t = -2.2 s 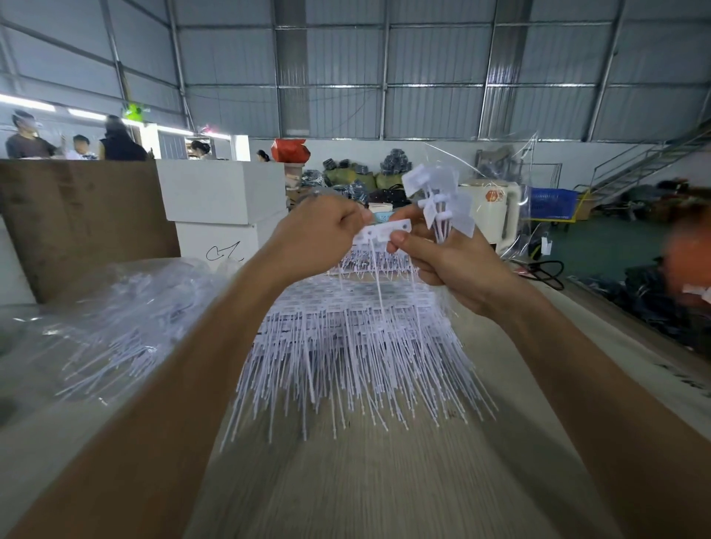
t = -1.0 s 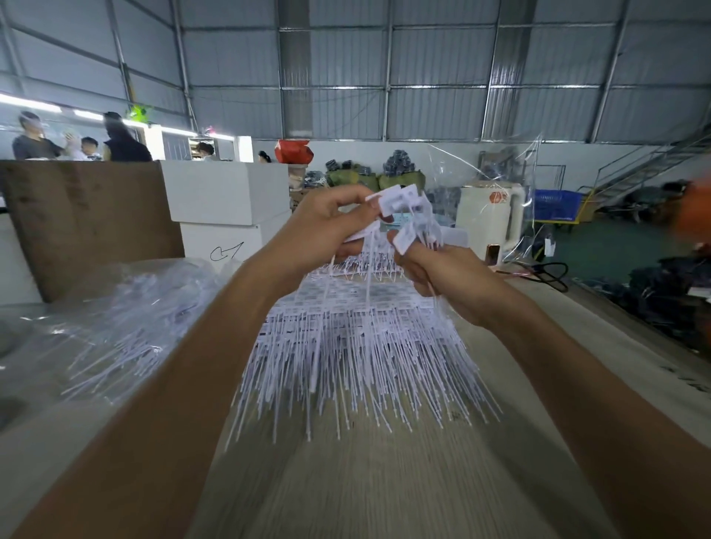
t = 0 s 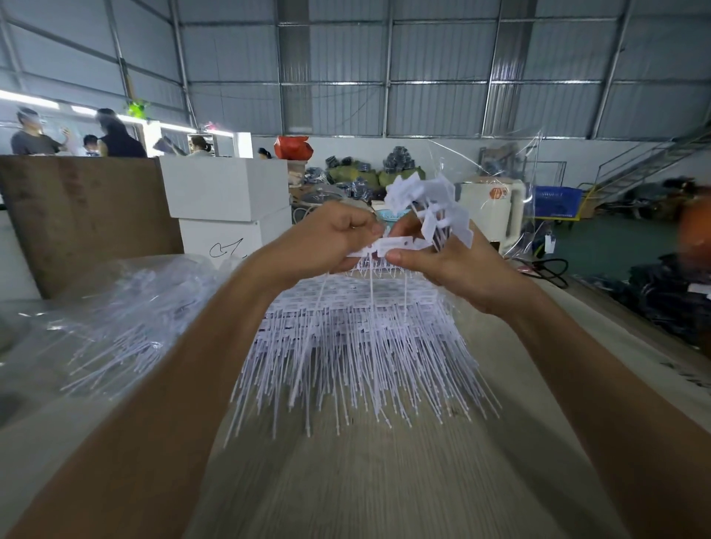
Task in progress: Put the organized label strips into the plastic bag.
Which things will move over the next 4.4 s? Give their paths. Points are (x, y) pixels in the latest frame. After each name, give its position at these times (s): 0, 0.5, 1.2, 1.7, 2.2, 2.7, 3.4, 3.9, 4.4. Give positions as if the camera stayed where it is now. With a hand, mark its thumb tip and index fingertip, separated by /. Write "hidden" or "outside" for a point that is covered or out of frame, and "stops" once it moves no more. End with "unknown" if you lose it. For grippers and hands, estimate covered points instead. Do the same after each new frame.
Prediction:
bunch of white label ties: (429, 217) (417, 220) (434, 217) (417, 222) (430, 219) (390, 233) (423, 218) (423, 221) (460, 204)
left hand: (377, 230)/(375, 255) (387, 228)/(374, 261) (409, 245)/(408, 238) (393, 269)/(398, 230) (382, 232)/(384, 224) (371, 248)/(387, 251) (385, 199)/(390, 202) (407, 176)/(393, 143) (443, 250)/(441, 265)
right hand: (388, 254)/(394, 244) (385, 255)/(385, 243) (416, 242)/(433, 254) (384, 235)/(395, 263) (389, 253)/(390, 236) (390, 247)/(380, 239) (390, 245)/(413, 265) (385, 234)/(387, 263) (436, 189)/(406, 213)

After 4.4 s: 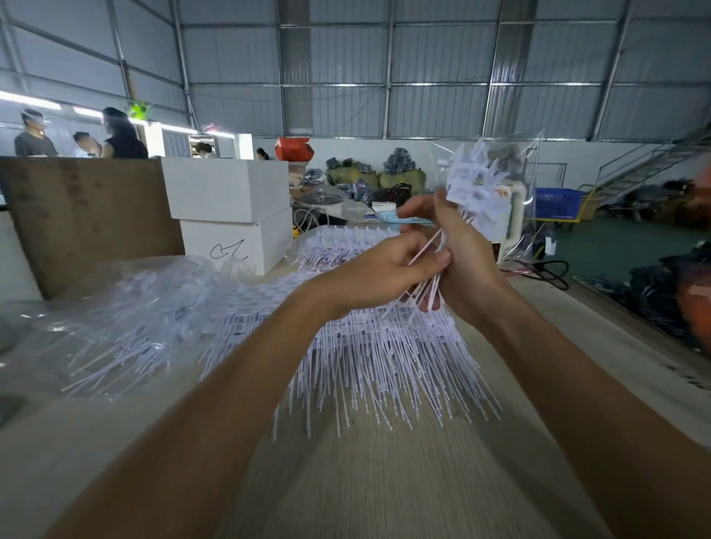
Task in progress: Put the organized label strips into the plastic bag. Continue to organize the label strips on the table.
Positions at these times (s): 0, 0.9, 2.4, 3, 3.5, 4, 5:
bunch of white label ties: (461, 206) (362, 199) (123, 334) (169, 287) hidden hidden hidden
strip of white label ties: hidden hidden hidden hidden hidden (338, 317) (366, 300)
clear plastic bag of label ties: (136, 325) (136, 325) (111, 319) (107, 309) (115, 311) (122, 323) (122, 323)
left hand: (444, 252)/(442, 267) (335, 229)/(346, 248) (121, 366)/(142, 365) (183, 299)/(194, 299) (156, 316)/(167, 311) (279, 281)/(298, 292) (325, 295)/(318, 300)
right hand: (437, 191)/(407, 215) (333, 313)/(326, 307) (213, 319)/(205, 291) (190, 326)/(187, 292) (192, 329)/(181, 299) (394, 250)/(383, 249) (446, 310)/(447, 309)

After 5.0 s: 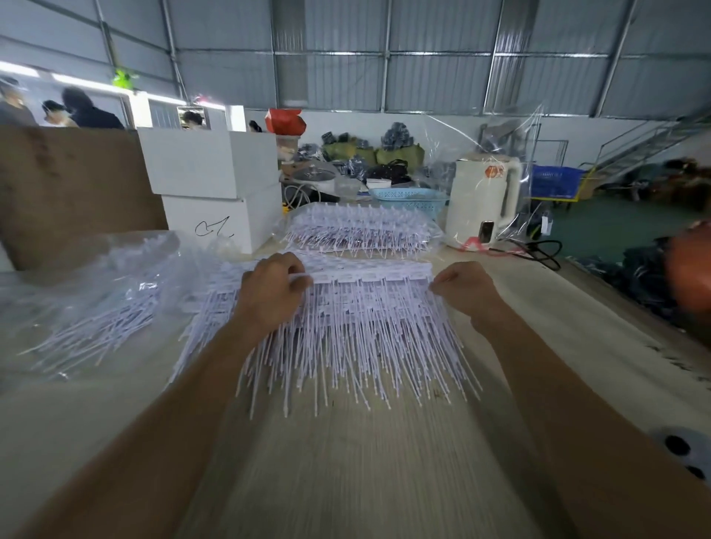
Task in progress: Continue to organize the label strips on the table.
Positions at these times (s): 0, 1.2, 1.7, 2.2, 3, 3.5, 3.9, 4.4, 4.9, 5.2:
strip of white label ties: (350, 280) (347, 213) (359, 169) (373, 186) (274, 237) (365, 204) (271, 211) (358, 216) (347, 210) (341, 210)
left hand: (309, 275)/(301, 279) (315, 201)/(315, 208) (328, 162)/(337, 158) (372, 166)/(378, 152) (378, 173)/(358, 214) (366, 176)/(346, 220) (386, 192)/(373, 220) (364, 215)/(372, 200) (374, 211)/(369, 204) (369, 217)/(366, 212)
right hand: (432, 291)/(434, 290) (460, 200)/(452, 210) (497, 169)/(490, 161) (390, 205)/(383, 190) (408, 209)/(410, 196) (391, 201)/(386, 189) (431, 213)/(429, 204) (394, 197)/(372, 198) (377, 203)/(374, 198) (368, 202)/(363, 204)

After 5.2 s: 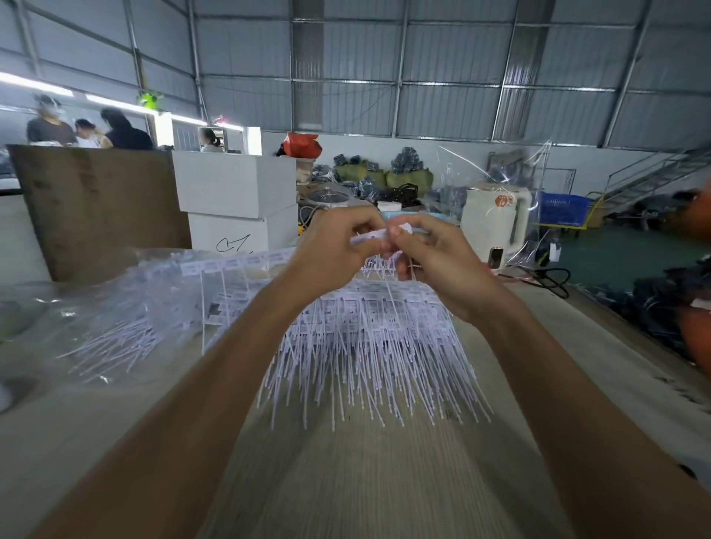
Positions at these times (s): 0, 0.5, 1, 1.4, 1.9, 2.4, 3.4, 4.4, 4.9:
strip of white label ties: (367, 237) (386, 238) (373, 235) (381, 222) (374, 250) (387, 247) (368, 227) (381, 242) (379, 246)
left hand: (391, 243)/(388, 239) (385, 232)/(382, 241) (362, 236)/(363, 246) (372, 214)/(373, 231) (370, 241)/(362, 258) (382, 255)/(387, 239) (367, 227)/(363, 253) (388, 227)/(380, 233) (385, 204)/(391, 208)
right hand: (390, 230)/(385, 231) (404, 224)/(402, 233) (382, 217)/(381, 223) (398, 201)/(403, 219) (410, 212)/(412, 224) (406, 220)/(384, 225) (385, 218)/(385, 225) (385, 216)/(378, 205) (396, 243)/(386, 262)

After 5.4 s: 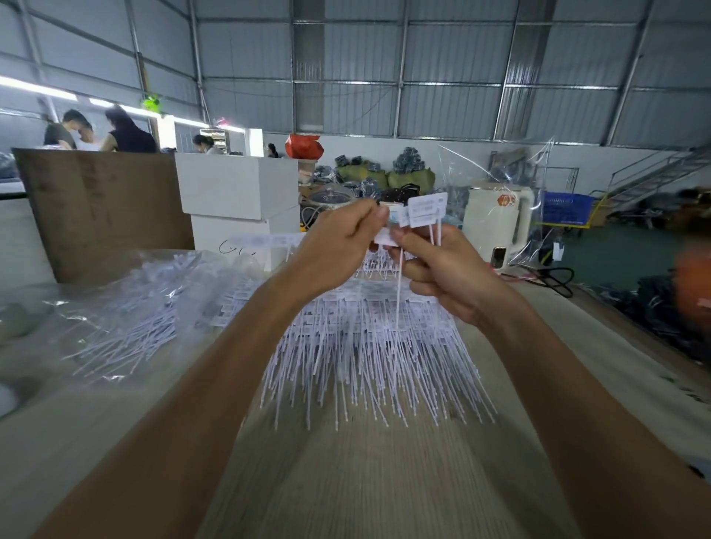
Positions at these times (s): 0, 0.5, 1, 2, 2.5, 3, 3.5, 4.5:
strip of white label ties: (384, 237) (386, 238) (380, 233) (407, 253) (386, 257) (392, 239) (386, 232) (393, 268)
left hand: (383, 209)/(377, 234) (386, 214)/(378, 239) (387, 240)/(374, 250) (426, 253)/(425, 235) (398, 267)/(395, 234) (383, 221)/(384, 232) (386, 237)/(379, 246) (390, 273)/(405, 250)
right hand: (394, 232)/(385, 236) (391, 245)/(389, 227) (383, 245)/(381, 229) (439, 244)/(431, 261) (390, 239)/(388, 245) (401, 242)/(401, 236) (386, 246)/(394, 244) (448, 239)/(439, 257)

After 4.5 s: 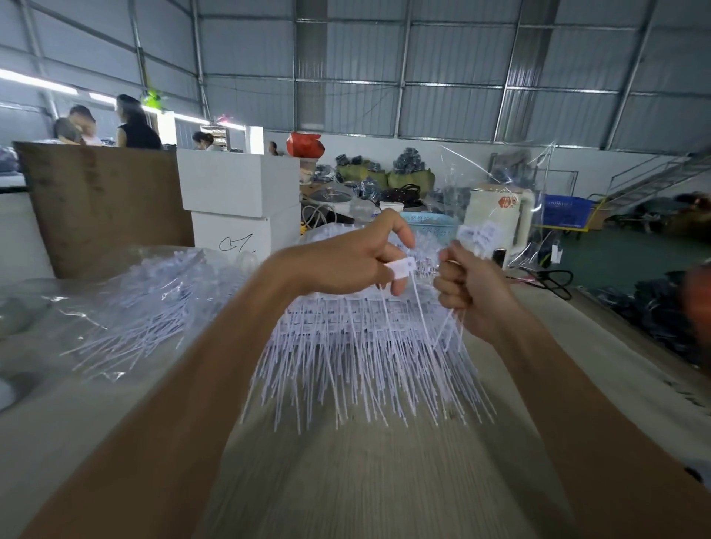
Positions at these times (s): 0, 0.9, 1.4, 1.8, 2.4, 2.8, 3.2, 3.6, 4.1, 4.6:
strip of white label ties: (398, 268) (386, 241) (397, 235) (394, 225) (389, 260) (389, 264) (393, 245) (390, 237) (371, 252) (388, 233)
left hand: (394, 273)/(410, 250) (380, 215)/(363, 248) (398, 229)/(392, 238) (390, 213)/(389, 220) (383, 258)/(389, 249) (394, 267)/(379, 262) (382, 232)/(366, 256) (377, 219)/(371, 256) (396, 246)/(378, 255) (399, 211)/(398, 224)
right hand: (452, 240)/(442, 258) (394, 247)/(395, 240) (404, 241)/(409, 236) (397, 252)/(394, 241) (404, 233)/(396, 253) (387, 265)/(386, 257) (405, 244)/(408, 246) (394, 241)/(399, 228) (420, 231)/(426, 213) (390, 240)/(396, 272)

